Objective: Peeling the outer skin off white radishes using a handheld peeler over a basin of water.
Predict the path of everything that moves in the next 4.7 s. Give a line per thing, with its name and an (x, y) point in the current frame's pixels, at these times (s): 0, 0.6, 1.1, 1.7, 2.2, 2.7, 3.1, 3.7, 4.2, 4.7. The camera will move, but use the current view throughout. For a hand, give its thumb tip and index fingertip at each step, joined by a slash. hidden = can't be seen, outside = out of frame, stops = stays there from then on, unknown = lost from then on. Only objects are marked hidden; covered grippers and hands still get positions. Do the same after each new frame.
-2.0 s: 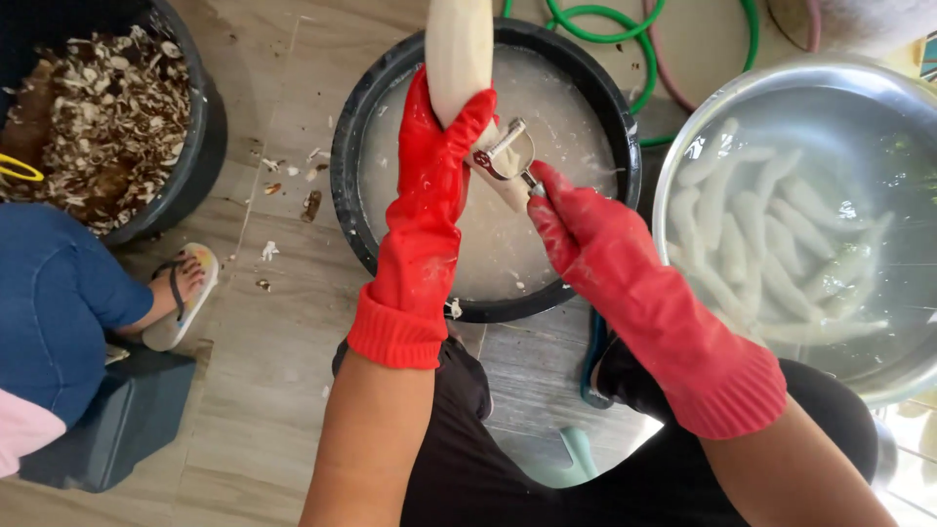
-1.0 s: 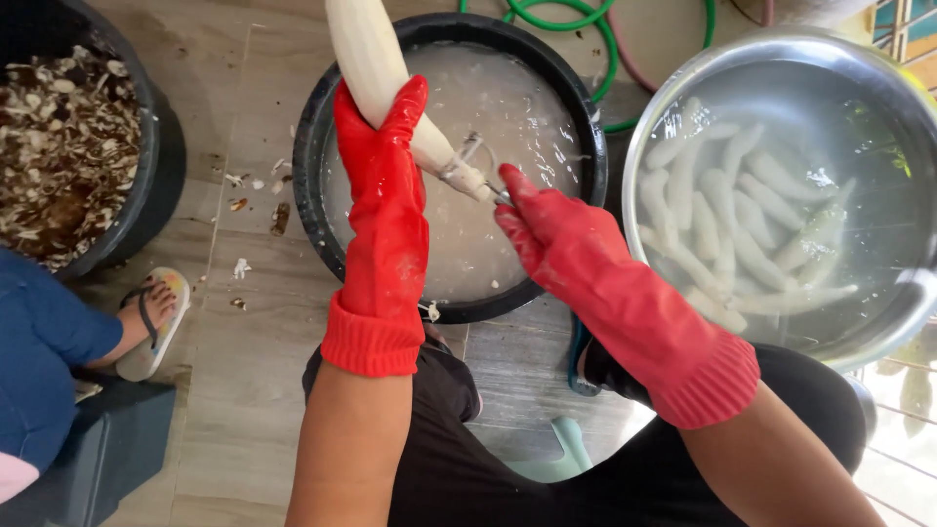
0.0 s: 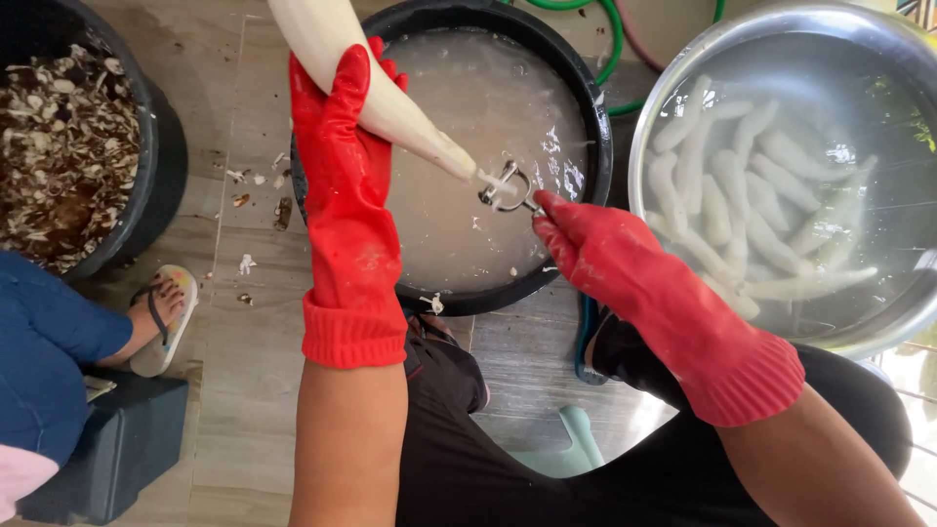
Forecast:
metal Y-shaped peeler: (511, 193) (516, 188) (509, 189) (487, 182) (489, 168) (526, 110) (559, 46) (490, 193) (481, 201) (477, 176)
long tapered white radish: (359, 81) (364, 76) (380, 79) (388, 85) (379, 84) (388, 87) (486, 118) (421, 111) (384, 92) (376, 97)
left hand: (364, 59)/(332, 29) (355, 54)/(337, 25) (386, 60)/(348, 23) (409, 59)/(347, 40) (392, 64)/(340, 40) (339, 61)/(385, 29) (469, 88)/(469, 54) (372, 57)/(418, 52) (405, 69)/(359, 25) (367, 73)/(356, 38)
right hand: (550, 196)/(540, 195) (558, 192)/(546, 190) (555, 224)/(538, 187) (524, 183)/(525, 231) (525, 169)/(523, 171) (561, 159)/(543, 140) (579, 117)/(564, 95) (530, 229)/(516, 210) (530, 232)/(510, 223) (518, 217)/(502, 199)

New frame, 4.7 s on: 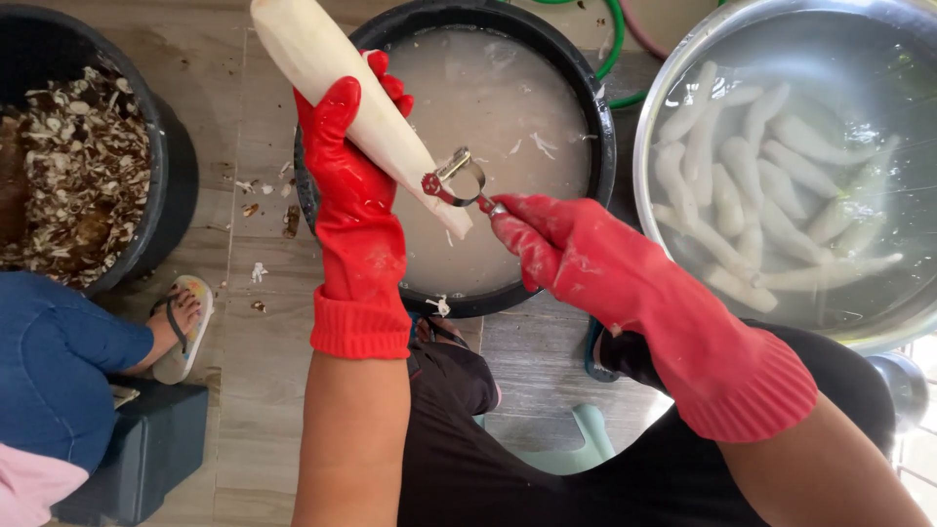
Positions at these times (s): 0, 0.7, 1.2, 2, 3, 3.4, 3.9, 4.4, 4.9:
metal Y-shaped peeler: (463, 183) (462, 161) (468, 184) (466, 199) (453, 193) (488, 149) (510, 114) (522, 103) (528, 193)
long tapered white radish: (357, 110) (365, 106) (332, 112) (365, 98) (316, 121) (358, 112) (471, 137) (477, 144) (449, 142)
left hand: (344, 88)/(335, 52) (341, 77)/(331, 39) (319, 70)/(286, 48) (386, 68)/(299, 38) (271, 92)/(265, 91) (283, 71)/(366, 51) (444, 78)/(461, 63) (441, 78)/(488, 89) (406, 72)/(470, 73)
right hand: (504, 224)/(491, 205) (501, 209)/(484, 190) (518, 217)/(501, 196) (513, 221)/(501, 202) (493, 203)/(482, 202) (525, 201)/(516, 167) (541, 173)/(531, 147) (557, 154)/(543, 139) (581, 224)/(556, 212)

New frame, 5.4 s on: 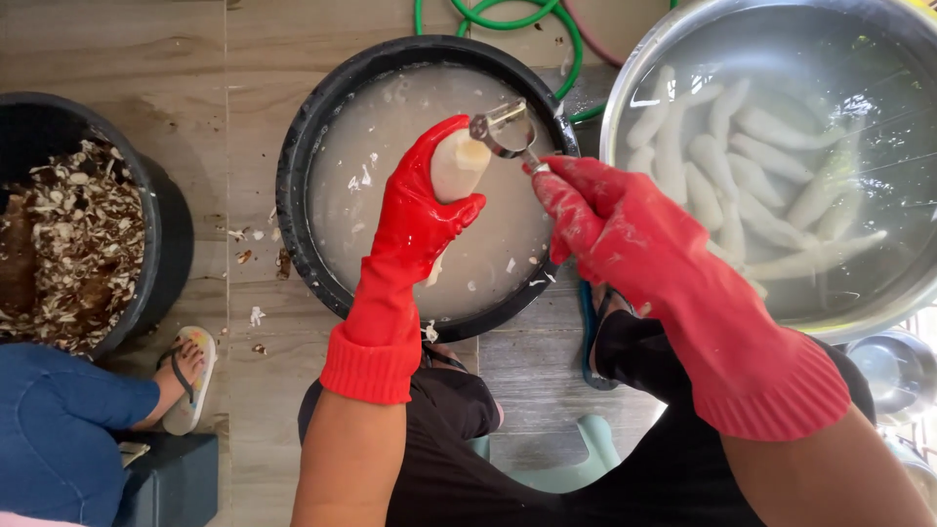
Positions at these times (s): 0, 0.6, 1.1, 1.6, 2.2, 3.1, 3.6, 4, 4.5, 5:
metal Y-shaped peeler: (509, 135) (489, 148) (489, 142) (453, 187) (444, 203) (530, 122) (500, 176) (492, 136) (477, 173) (450, 245)
long tapered white radish: (455, 173) (445, 153) (416, 147) (444, 144) (425, 143) (428, 187) (453, 168) (480, 186) (426, 184) (340, 174)
left hand: (481, 198)/(460, 124) (447, 184)/(430, 115) (426, 179)/(409, 109) (425, 183)/(412, 114) (426, 180)/(401, 108) (438, 162)/(403, 127) (417, 122)/(391, 103) (421, 124)/(450, 116) (396, 130)/(399, 111) (350, 126)/(311, 103)
right hand: (541, 179)/(540, 167) (516, 192)/(490, 204) (513, 192)/(501, 193) (486, 233)/(474, 233) (476, 233)/(478, 230) (558, 176)/(551, 156) (526, 189)/(523, 173) (522, 181)/(514, 163) (506, 218)/(506, 198) (476, 258)/(479, 264)

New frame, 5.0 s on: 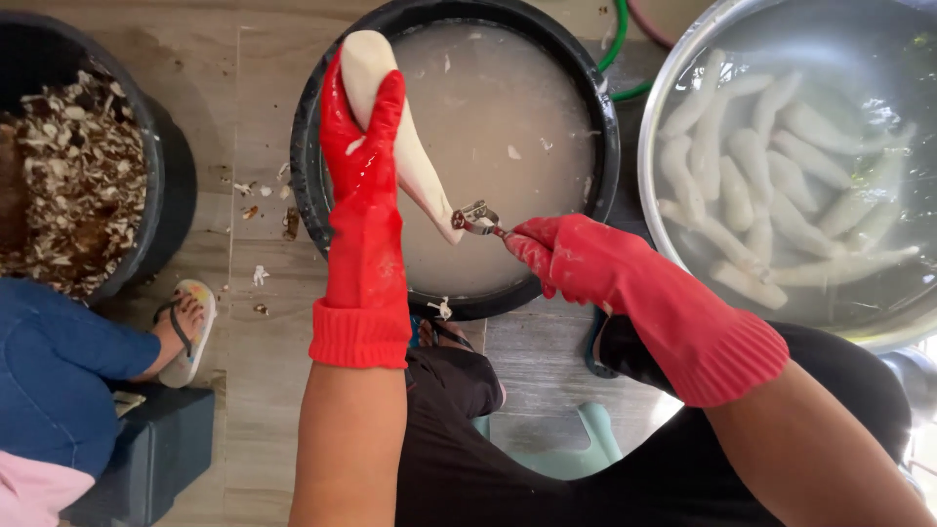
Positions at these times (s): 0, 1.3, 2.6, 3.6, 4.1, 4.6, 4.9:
metal Y-shaped peeler: (482, 221) (465, 206) (416, 135) (501, 136) (545, 152) (543, 122) (581, 60)
long tapered white radish: (395, 132) (334, 128) (688, 209) (895, 138) stops
short white radish with brown spots: hidden hidden hidden hidden hidden (511, 184) (496, 105)
left hand: (391, 78)/(346, 48) (337, 71)/(285, 63) (655, 240)/(631, 216) (464, 233)/(446, 230) (454, 244)/(450, 239) (518, 184)/(495, 187) (498, 110)/(506, 94)
right hand: (512, 237)/(509, 243) (519, 251)/(498, 211) (602, 231)/(585, 183) (580, 261)/(566, 140) (604, 222)/(595, 153) (593, 186)/(591, 133) (614, 127)/(604, 101)

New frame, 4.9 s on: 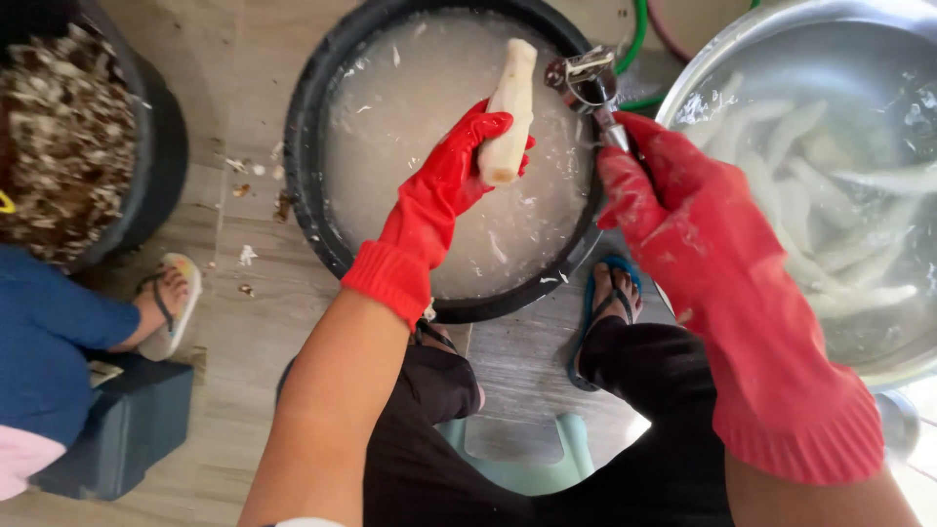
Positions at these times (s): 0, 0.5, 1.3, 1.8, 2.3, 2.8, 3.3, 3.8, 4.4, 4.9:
metal Y-shaped peeler: (589, 85) (510, 107) (445, 158) (477, 89) (487, 106) (435, 204) (472, 128) (488, 81) (503, 87) (462, 172)
short white radish with brown spots: (507, 114) (474, 127) (407, 98) (450, 108) (429, 106) (408, 85) (437, 101) (451, 113) (439, 117) (427, 102)
left hand: (507, 121)/(518, 104) (444, 128)/(464, 104) (370, 97)/(389, 63) (410, 102)/(432, 79) (380, 95)/(440, 88) (389, 69)/(406, 61) (399, 94)/(438, 49) (411, 101)/(445, 74) (397, 96)/(454, 108) (398, 96)/(421, 78)
right hand: (613, 159)/(609, 128) (533, 176)/(536, 144) (469, 218)/(472, 170) (493, 176)/(500, 139) (508, 180)/(510, 148) (473, 256)/(469, 214) (483, 207)/(488, 166) (502, 157)/(504, 128) (518, 162)/(514, 134) (482, 229)/(482, 194)

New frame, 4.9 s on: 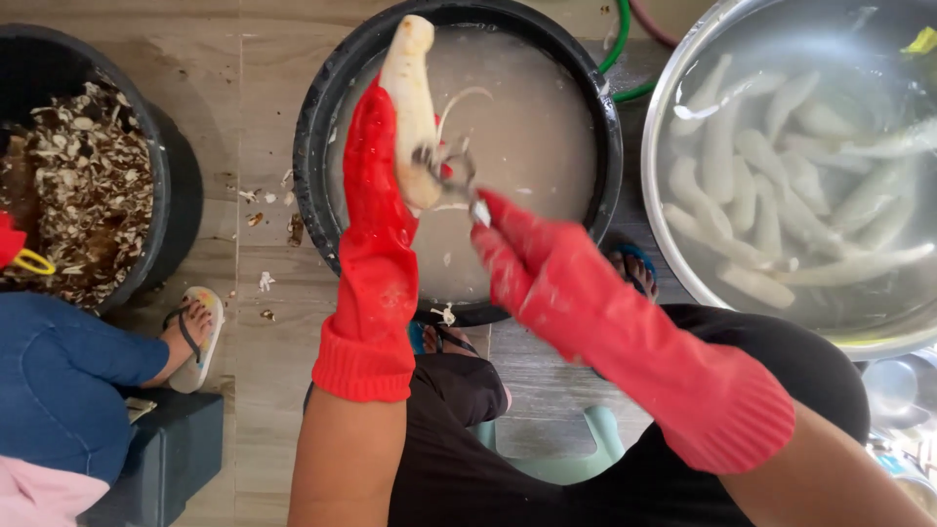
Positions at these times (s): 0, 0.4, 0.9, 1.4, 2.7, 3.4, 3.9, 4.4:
metal Y-shaped peeler: (455, 176) (490, 78) (428, 215) (481, 73) (433, 211) (425, 219) (418, 192) (416, 219)
short white radish with brown spots: (411, 111) (422, 119) (387, 101) (444, 128) (392, 109) (376, 112) (351, 117) (346, 113)
left hand: (382, 109)/(402, 88) (387, 109)/(420, 84) (351, 97)/(385, 82) (420, 112)/(434, 77) (363, 80)/(388, 64) (344, 97)/(373, 84) (296, 97)/(349, 82) (293, 94)/(342, 72)
right hand: (483, 229)/(477, 195) (517, 148)/(502, 124) (477, 259)/(464, 219) (507, 137)/(486, 122) (490, 240)/(468, 220) (465, 220)/(459, 235) (467, 253)/(458, 205) (462, 227)/(456, 220)

